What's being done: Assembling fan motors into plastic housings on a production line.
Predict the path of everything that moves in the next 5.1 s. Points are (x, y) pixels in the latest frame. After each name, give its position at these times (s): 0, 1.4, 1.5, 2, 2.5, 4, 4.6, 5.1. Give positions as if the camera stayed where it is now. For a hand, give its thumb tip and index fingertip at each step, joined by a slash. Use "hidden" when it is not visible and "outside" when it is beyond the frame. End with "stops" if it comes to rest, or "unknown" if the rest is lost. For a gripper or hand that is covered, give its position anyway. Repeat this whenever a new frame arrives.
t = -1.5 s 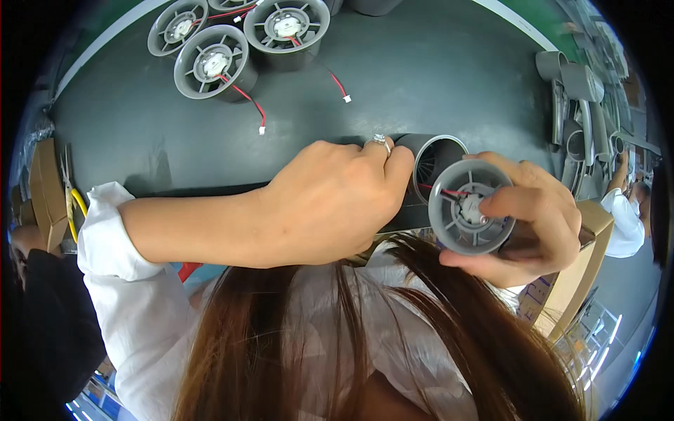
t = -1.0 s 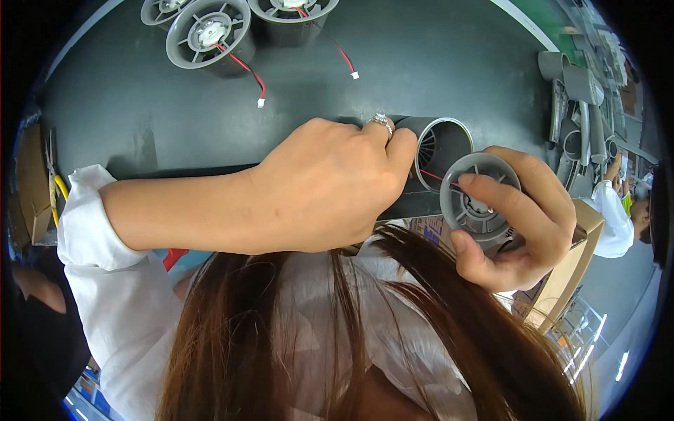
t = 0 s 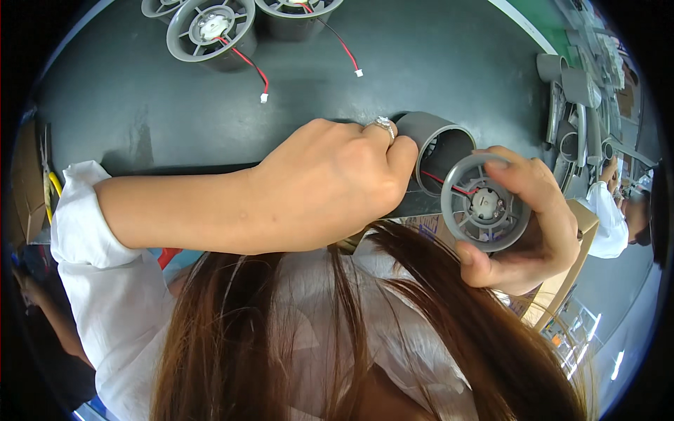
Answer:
gray fan motor with red wire: (484, 203) (492, 143) (498, 143) (496, 142) (463, 136) (448, 134) (418, 132) hidden
gray fan housing with handle: (432, 155) (425, 152) (426, 148) (421, 135) (418, 134) (390, 137) (386, 141) hidden
left hand: (367, 175)/(372, 161) (390, 157)/(371, 145) (390, 151)/(372, 139) (365, 134)/(373, 116) (363, 141)/(371, 120) (318, 160)/(334, 144) (330, 194)/(331, 163) unknown
right hand: (460, 246)/(495, 163) (500, 189)/(470, 100) (498, 182)/(470, 89) (471, 183)/(472, 85) (440, 171)/(446, 88) (415, 162)/(435, 97) (400, 167)/(414, 117) (433, 154)/(451, 119)

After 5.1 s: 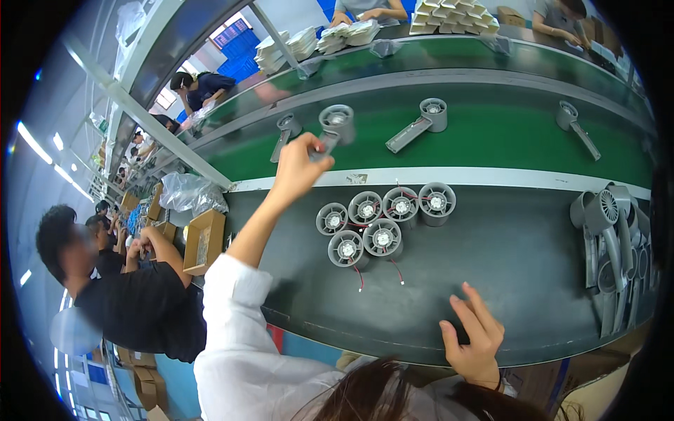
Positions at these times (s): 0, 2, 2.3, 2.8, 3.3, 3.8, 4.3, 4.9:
gray fan motor with red wire: (337, 121) (262, 150) stops
gray fan housing with handle: (331, 135) (257, 160) stops
gray fan housing with handle: (582, 216) (582, 216) (564, 236) (454, 282) (459, 270) (443, 303) (430, 312) (429, 310)
bunch of gray fan housings: (609, 242) (609, 242) (609, 242) (609, 242) (609, 242) (594, 258) (591, 268) (597, 255)
left hand: (327, 163)/(316, 154) (389, 384)/(427, 368) (405, 374)/(446, 345) (427, 345)/(443, 289) (436, 324)/(459, 290) (393, 322)/(431, 310) (385, 325)/(418, 312) (382, 323)/(408, 312)
right hand: (448, 324)/(459, 301) (573, 263)/(588, 241) (551, 270)/(553, 248) (460, 328)/(464, 307) (563, 299)/(575, 276) (566, 264)/(582, 236) (491, 257)/(505, 195) (581, 291)/(631, 244)

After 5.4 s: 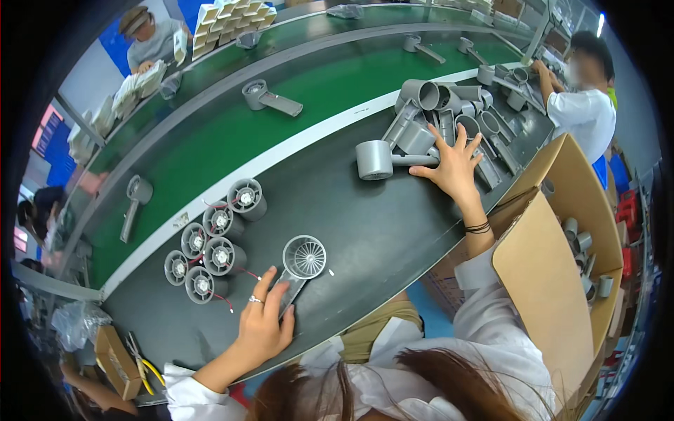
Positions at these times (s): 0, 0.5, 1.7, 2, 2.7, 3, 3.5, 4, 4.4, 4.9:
gray fan housing with handle: (299, 267) (300, 272) (306, 279) (307, 282) (248, 340) (232, 346) (221, 336) (214, 338) (220, 352) (262, 361)
bunch of gray fan housings: (414, 145) (413, 140) (417, 133) (406, 161) (324, 223) (317, 233) (318, 234) (323, 223) (245, 212) (127, 312)
gray fan housing with handle: (414, 103) (414, 103) (390, 102) (323, 120) stops
left hand: (288, 310)/(284, 286) (290, 312)/(287, 291) (292, 318)/(288, 299) (292, 321)/(288, 302) (257, 371)/(239, 364) (245, 375)/(228, 368) (234, 369)/(221, 362) (230, 371)/(216, 366) (238, 377)/(225, 375) (265, 382)/(257, 380)
right hand: (415, 174)/(435, 128) (412, 174)/(431, 143) (419, 174)/(429, 153) (416, 202)/(426, 178) (354, 266)/(358, 242) (354, 275)/(358, 252) (356, 268)/(366, 248) (365, 255)/(375, 239) (315, 240)/(319, 212) (149, 310)/(141, 289)

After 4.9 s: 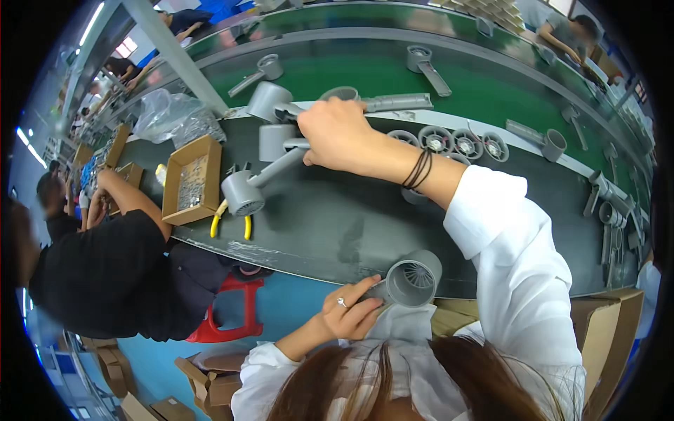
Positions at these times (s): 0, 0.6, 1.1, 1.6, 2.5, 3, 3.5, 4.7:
gray fan housing with handle: (406, 282) (412, 269) (429, 273) (467, 286) (463, 284) (464, 284) (471, 282) (483, 277)
bunch of gray fan housings: (290, 139) (293, 166) (277, 182) stops
gray fan housing with handle: (542, 141) (542, 141) (542, 141) (542, 141) (542, 141) (542, 141) (553, 138) (533, 88)
pair of gray fan housings: (600, 189) (600, 189) (600, 189) (603, 192) (613, 182) (601, 163) (541, 166) (532, 128)
left hand: (376, 303)/(375, 297) (386, 297)/(384, 289) (396, 299)/(403, 286) (427, 303)/(442, 291) (425, 300)/(439, 286) (426, 301)/(440, 286) (430, 297)/(446, 282) (439, 296)/(457, 280)
right hand: (312, 157)/(324, 132) (326, 182)/(321, 164) (522, 124)/(531, 105) (584, 193)/(599, 193) (619, 200)/(621, 202) (612, 187)/(614, 185) (568, 150)/(566, 127) (552, 106)/(551, 83)

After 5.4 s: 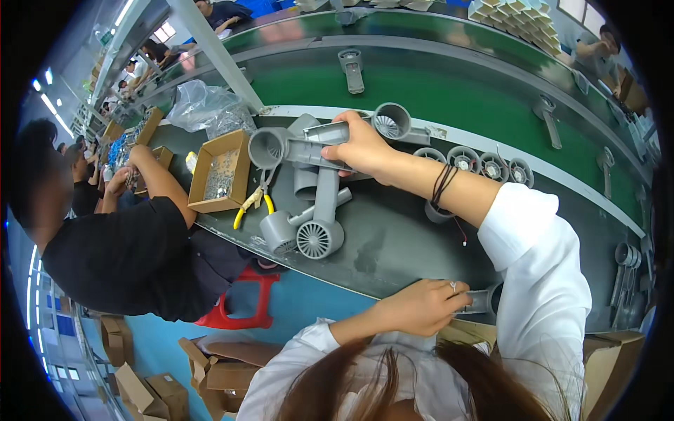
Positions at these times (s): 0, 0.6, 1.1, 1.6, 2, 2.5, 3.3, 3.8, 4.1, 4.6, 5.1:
gray fan housing with handle: (484, 302) (476, 304) (488, 292) (494, 281) (489, 275) (495, 288) (514, 265) stops
gray fan housing with handle: (374, 124) (395, 127) (400, 139) stops
pair of gray fan housings: (305, 181) (314, 193) (319, 203) stops
gray fan motor with red wire: (477, 196) (477, 196) (477, 196) (477, 196) (477, 196) (477, 196) (477, 195) (488, 228) (524, 227) (543, 238) (543, 236)
left hand: (448, 315)/(466, 302) (448, 312)/(465, 300) (444, 308)/(457, 296) (468, 337)/(471, 311) (474, 304)/(485, 281) (467, 272)/(489, 251) (473, 238)/(486, 218) (482, 230)/(498, 211) (514, 234)/(540, 221) (523, 251)/(534, 234) (515, 246)/(513, 243)
right hand: (322, 151)/(335, 125) (333, 154)/(338, 117) (495, 173)/(485, 142) (498, 283)/(508, 244) (488, 262)/(482, 236) (501, 273)/(498, 249) (528, 243)/(531, 233) (528, 218)/(527, 193) (552, 261)/(524, 180) (539, 267)/(539, 196) (523, 259)/(544, 214)

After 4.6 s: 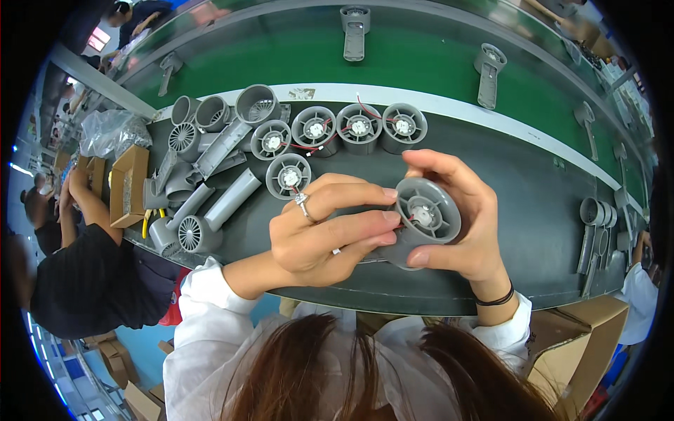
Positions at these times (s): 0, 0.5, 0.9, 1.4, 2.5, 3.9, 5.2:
gray fan housing with handle: (394, 254) (394, 254) (394, 254) (394, 254) (394, 254) (408, 247) (397, 241)
gray fan motor with red wire: (423, 215) (428, 207) (431, 202) (434, 201) (488, 208) (434, 256) (413, 243)
left hand: (388, 236)/(391, 215) (379, 228)/(375, 224) (375, 227)/(373, 226) (373, 227)/(373, 227) (388, 256)/(385, 196) (387, 267)/(395, 246) (367, 249)/(370, 239)
right hand: (408, 262)/(406, 154) (395, 245)/(420, 180) (397, 238)/(413, 202) (401, 243)/(419, 205) (463, 233)/(482, 212) (424, 273)/(434, 261) (393, 265)/(405, 195)

